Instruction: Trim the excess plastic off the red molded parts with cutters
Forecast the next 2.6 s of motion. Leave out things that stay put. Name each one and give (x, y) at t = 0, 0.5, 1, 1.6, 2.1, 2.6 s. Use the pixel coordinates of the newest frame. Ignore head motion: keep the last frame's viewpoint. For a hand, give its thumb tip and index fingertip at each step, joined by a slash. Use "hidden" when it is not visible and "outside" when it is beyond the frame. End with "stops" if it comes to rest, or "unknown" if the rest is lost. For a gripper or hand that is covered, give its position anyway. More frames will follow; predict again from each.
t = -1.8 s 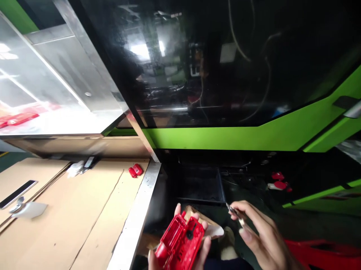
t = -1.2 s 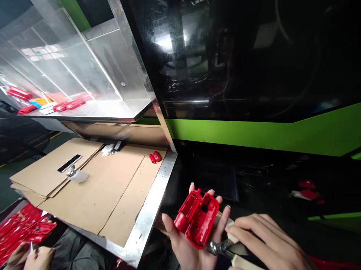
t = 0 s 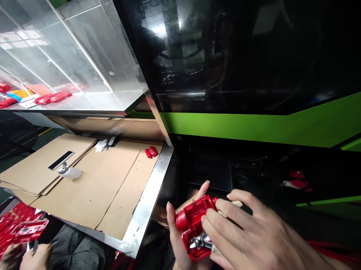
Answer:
red molded plastic part: (195, 224) (197, 225) (204, 227) (200, 209) (196, 210) (191, 211)
cutters with cream handles: (204, 242) (204, 242) (208, 241) hidden hidden (246, 179)
left hand: (169, 201)/(200, 179) (179, 203)/(195, 185) (191, 203)/(206, 186) (181, 210)/(181, 183) unknown
right hand: (221, 229)/(208, 232) (217, 228)/(206, 230) (220, 227)/(221, 243) unknown

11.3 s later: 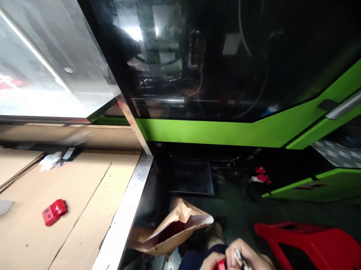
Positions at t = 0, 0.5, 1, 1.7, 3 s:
red molded plastic part: hidden hidden hidden (178, 264) (197, 264)
cutters with cream handles: hidden hidden (223, 189) (184, 248) (197, 246)

